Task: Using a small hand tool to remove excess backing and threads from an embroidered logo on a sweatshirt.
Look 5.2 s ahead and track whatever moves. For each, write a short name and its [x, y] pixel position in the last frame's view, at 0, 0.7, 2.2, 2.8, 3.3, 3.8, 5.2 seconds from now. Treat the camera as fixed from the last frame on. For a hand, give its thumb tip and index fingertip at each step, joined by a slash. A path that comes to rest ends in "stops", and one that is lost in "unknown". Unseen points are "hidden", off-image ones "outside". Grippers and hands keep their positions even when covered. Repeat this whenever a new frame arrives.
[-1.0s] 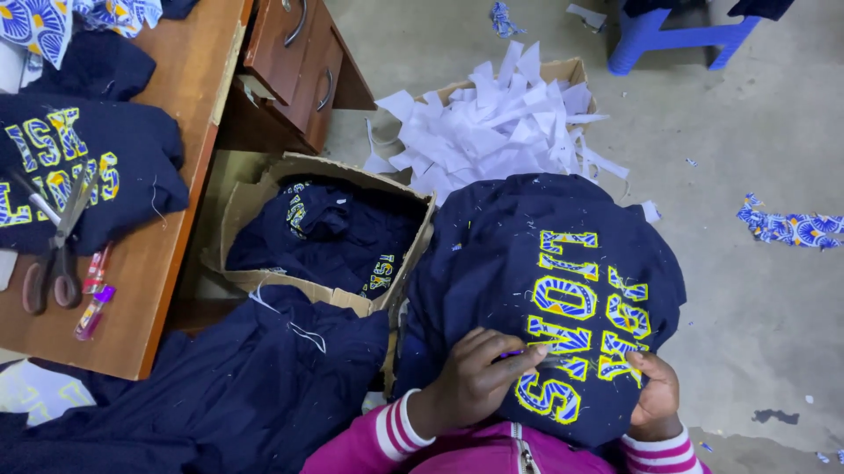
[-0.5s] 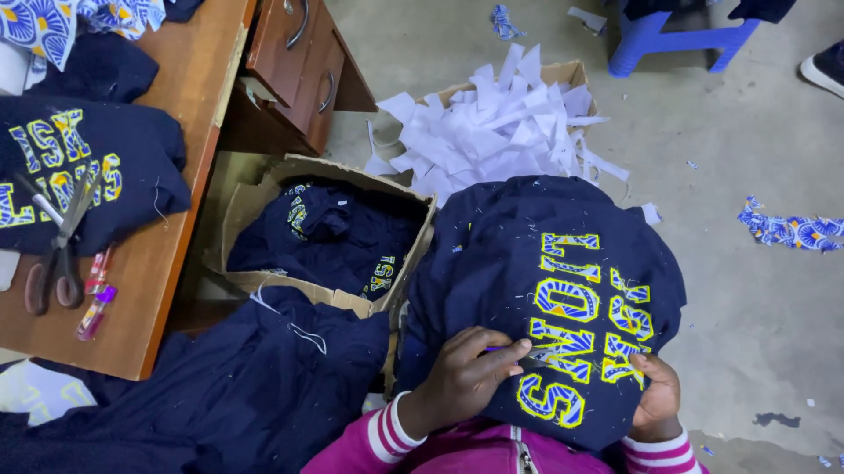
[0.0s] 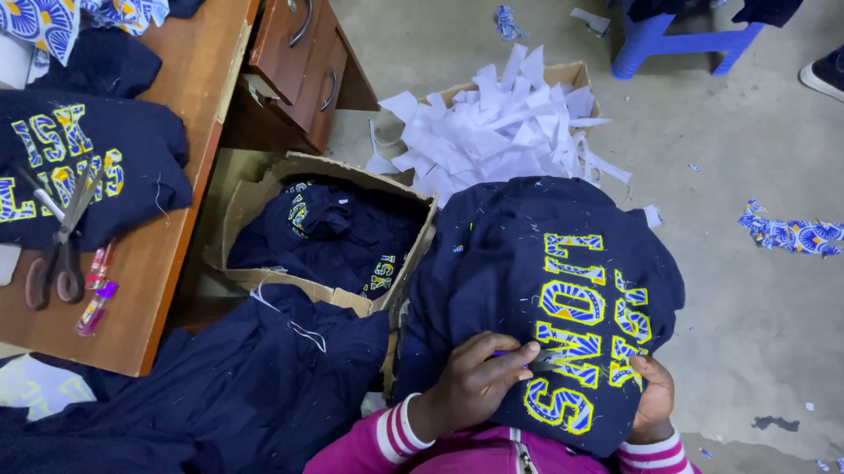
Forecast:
navy sweatshirt with ISK LIONS logo: [551, 309] [551, 311] [562, 309] [544, 288] [537, 310] [538, 292] [523, 288]
small purple thread snips: [530, 357] [534, 357] hidden hidden hidden [522, 329] [469, 363]
left hand: [529, 367]/[533, 343] [529, 360]/[540, 349] [573, 467]/[563, 458] [511, 300]/[527, 298] [508, 253]/[520, 224] [521, 349]/[561, 332] [479, 359]/[488, 355]
right hand: [626, 352]/[593, 323] [626, 351]/[595, 322] [587, 375]/[598, 357] [616, 341]/[622, 310] [577, 362]/[589, 341] [591, 354]/[586, 329] [531, 217]/[517, 192]

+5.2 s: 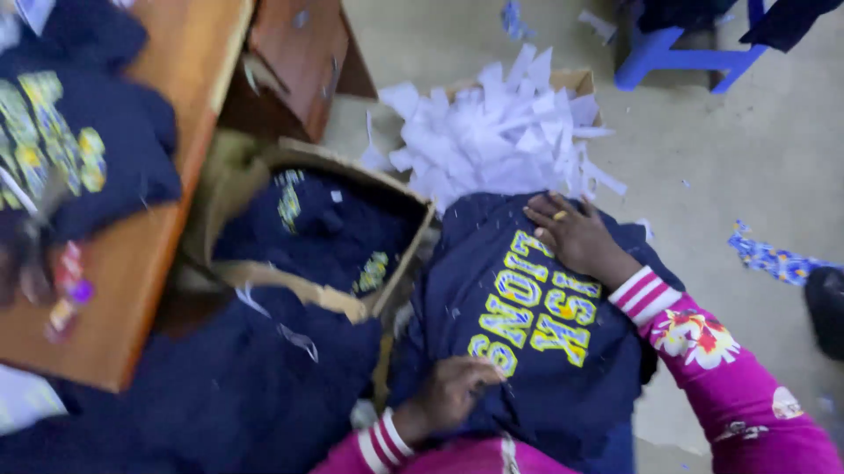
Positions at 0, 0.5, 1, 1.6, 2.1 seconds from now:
navy sweatshirt with ISK LIONS logo: [534, 309] [543, 306] [550, 305] [554, 315] [555, 318]
small purple thread snips: [477, 387] [481, 391] [484, 394] [487, 401] [486, 405]
left hand: [488, 383]/[497, 379] [492, 387]/[505, 380] [495, 386]/[508, 378] [493, 395]/[508, 388] [497, 399]/[511, 394]
right hand: [541, 234]/[529, 209] [602, 197]/[594, 163] [541, 326]/[514, 299] [544, 333]/[519, 305] [555, 371]/[528, 346]

